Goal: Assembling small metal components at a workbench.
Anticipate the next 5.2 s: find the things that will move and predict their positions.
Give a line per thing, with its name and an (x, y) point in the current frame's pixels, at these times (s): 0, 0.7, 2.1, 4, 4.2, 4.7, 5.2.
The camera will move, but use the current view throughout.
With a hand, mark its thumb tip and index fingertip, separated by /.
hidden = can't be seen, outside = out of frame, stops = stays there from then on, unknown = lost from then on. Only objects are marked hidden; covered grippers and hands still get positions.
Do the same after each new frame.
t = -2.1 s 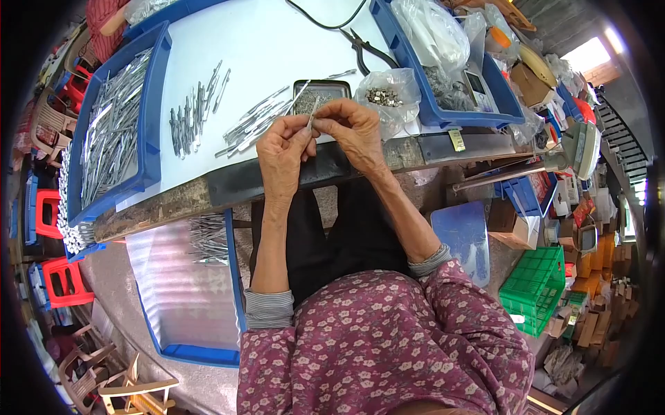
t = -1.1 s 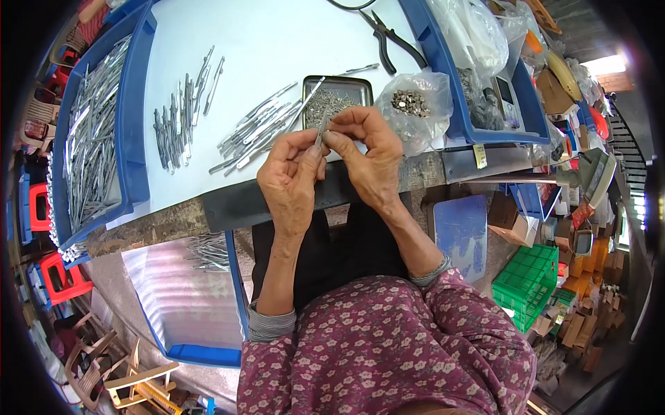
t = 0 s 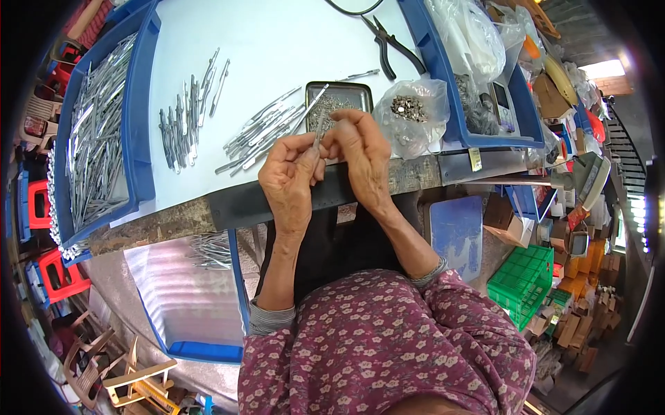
thin silver metal strip: (320, 135) (323, 146) (230, 99) stops
thin silver metal strip: (309, 110) (309, 110) (312, 105) (323, 105) (327, 104) (333, 109) (337, 113)
left hand: (316, 147)/(318, 139) (325, 151)/(309, 145) (306, 114)/(297, 114) (323, 110)/(328, 105) (323, 114)/(329, 110) (329, 121)/(333, 116) (334, 121)/(334, 121)
right hand: (336, 129)/(335, 118) (328, 132)/(336, 141) (348, 127)/(353, 124) (347, 106)/(347, 107) (345, 109)/(340, 106) (345, 115)/(345, 107) (346, 116)/(349, 110)

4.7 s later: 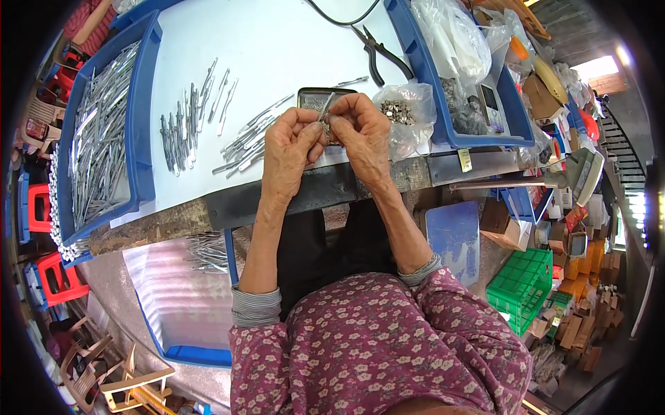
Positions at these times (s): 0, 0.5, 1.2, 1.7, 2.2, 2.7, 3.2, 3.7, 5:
left hand: (319, 125)/(323, 121) (324, 125)/(324, 126) (315, 125)/(317, 121) (318, 125)/(322, 125) (317, 125)/(320, 122) (314, 122)/(318, 119) (312, 125)/(317, 119) (311, 122)/(314, 117) (304, 118)/(307, 114)
right hand: (334, 119)/(334, 112) (335, 120)/(338, 115) (349, 123)/(347, 100) (395, 113)/(396, 106) (395, 111)/(398, 109) (345, 121)/(344, 114) (324, 122)/(332, 109) (322, 119)/(330, 107) (323, 107)/(320, 103)

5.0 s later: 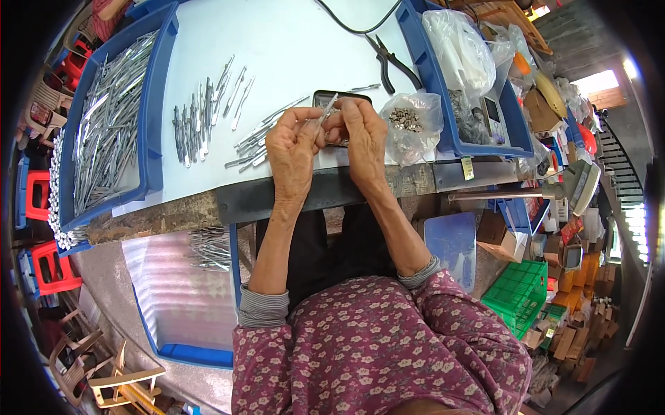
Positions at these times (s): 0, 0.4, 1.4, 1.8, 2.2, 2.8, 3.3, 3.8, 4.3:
thin silver metal strip: (324, 114) (324, 111) (224, 77) hidden hidden hidden hidden hidden hidden
thin silver metal strip: hidden hidden hidden (283, 108) (280, 107) (289, 90) (331, 106) (333, 111) (337, 116)
left hand: (319, 119)/(322, 116) (317, 120)/(322, 119) (225, 103)/(230, 93) (275, 113)/(273, 111) (270, 111)/(267, 109) (281, 97)/(280, 96) (325, 119)/(328, 117) (330, 125)/(334, 121) (334, 128)/(335, 124)
right hand: (338, 110)/(334, 106) (328, 113)/(327, 119) (338, 141)/(340, 137) (346, 142)/(350, 139) (351, 129)/(352, 122) (342, 125)/(348, 125) (346, 118)/(345, 122) (347, 119)/(345, 119) (348, 122)/(344, 114)

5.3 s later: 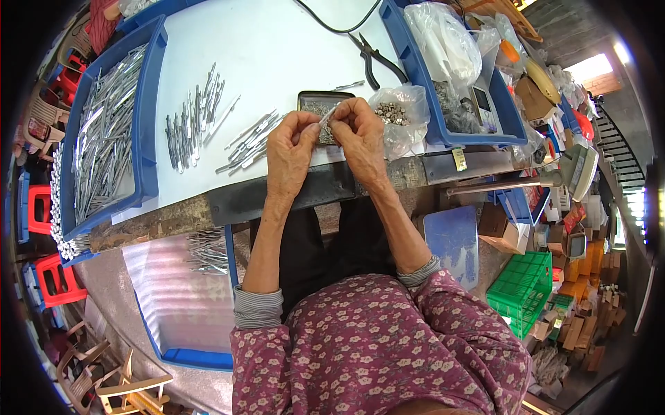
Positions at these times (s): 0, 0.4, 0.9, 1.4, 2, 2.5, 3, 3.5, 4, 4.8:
thin silver metal strip: (325, 118) (326, 121) (325, 120) (317, 114) (315, 117) (315, 113) (315, 117) (318, 117) (309, 112) (310, 112)
left hand: (317, 126)/(319, 125) (321, 128)/(322, 129) (318, 128)/(317, 127) (314, 127)/(313, 126) (310, 127)/(313, 122) (311, 123)/(312, 116) (309, 126)/(315, 121) (310, 125)/(313, 119) (303, 123)/(307, 118) (301, 124)/(307, 118)
right hand: (333, 121)/(338, 117) (334, 123)/(339, 118) (339, 122)/(341, 102) (399, 110)/(399, 102) (391, 117)/(392, 115) (335, 123)/(334, 118) (319, 124)/(325, 111) (323, 121)/(331, 105) (315, 116)/(320, 103) (311, 118)/(315, 116)

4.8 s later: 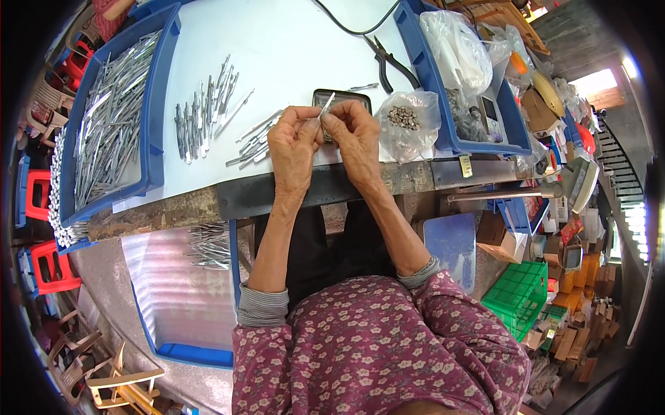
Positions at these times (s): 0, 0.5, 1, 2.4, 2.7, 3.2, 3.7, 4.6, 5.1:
thin silver metal strip: (324, 110) (323, 108) (222, 74) hidden hidden hidden hidden hidden hidden
thin silver metal strip: hidden hidden hidden (300, 95) (319, 105) (326, 113) (312, 123) (308, 124) (314, 124)
left hand: (315, 121)/(321, 116) (316, 119)/(321, 117) (215, 96)/(219, 86) (293, 103)/(297, 98) (316, 113)/(318, 101) (323, 119)/(323, 115) (332, 129)/(331, 124) (310, 109)/(320, 108) (317, 116)/(320, 114)
right hand: (325, 117)/(329, 114) (327, 107)/(329, 115) (338, 135)/(341, 132) (342, 126)/(345, 122) (343, 124)/(348, 124) (352, 114)/(353, 114) (353, 115)/(353, 113) (333, 122)/(336, 115) (338, 117)/(341, 115)

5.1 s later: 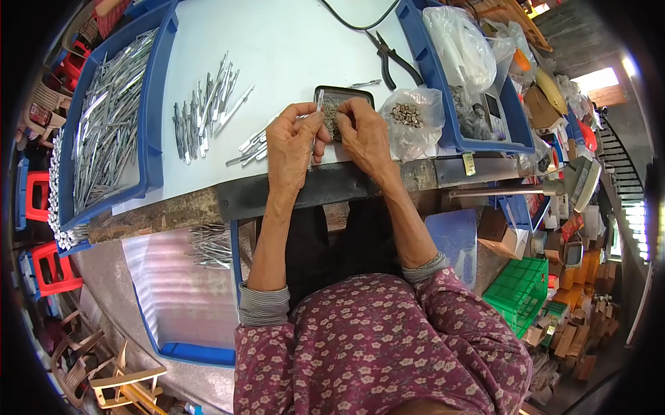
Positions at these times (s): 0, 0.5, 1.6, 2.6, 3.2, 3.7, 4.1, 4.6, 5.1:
thin silver metal strip: (316, 121) (324, 113) (324, 116) (331, 118) (331, 117) (333, 119) (325, 113) stops
left hand: (319, 114)/(323, 111) (325, 120)/(329, 111) (326, 123)/(325, 115) (331, 127)/(326, 123) (329, 125)/(325, 126) (327, 126)/(325, 127) (323, 120)/(324, 121) stops
right hand: (341, 114)/(343, 112) (334, 114)/(332, 115) (337, 119)/(336, 121) (339, 119)/(339, 125) (341, 119)/(338, 124) (345, 119)/(343, 124) (374, 111)/(367, 106) (398, 115)/(399, 109) (406, 110)/(406, 110)

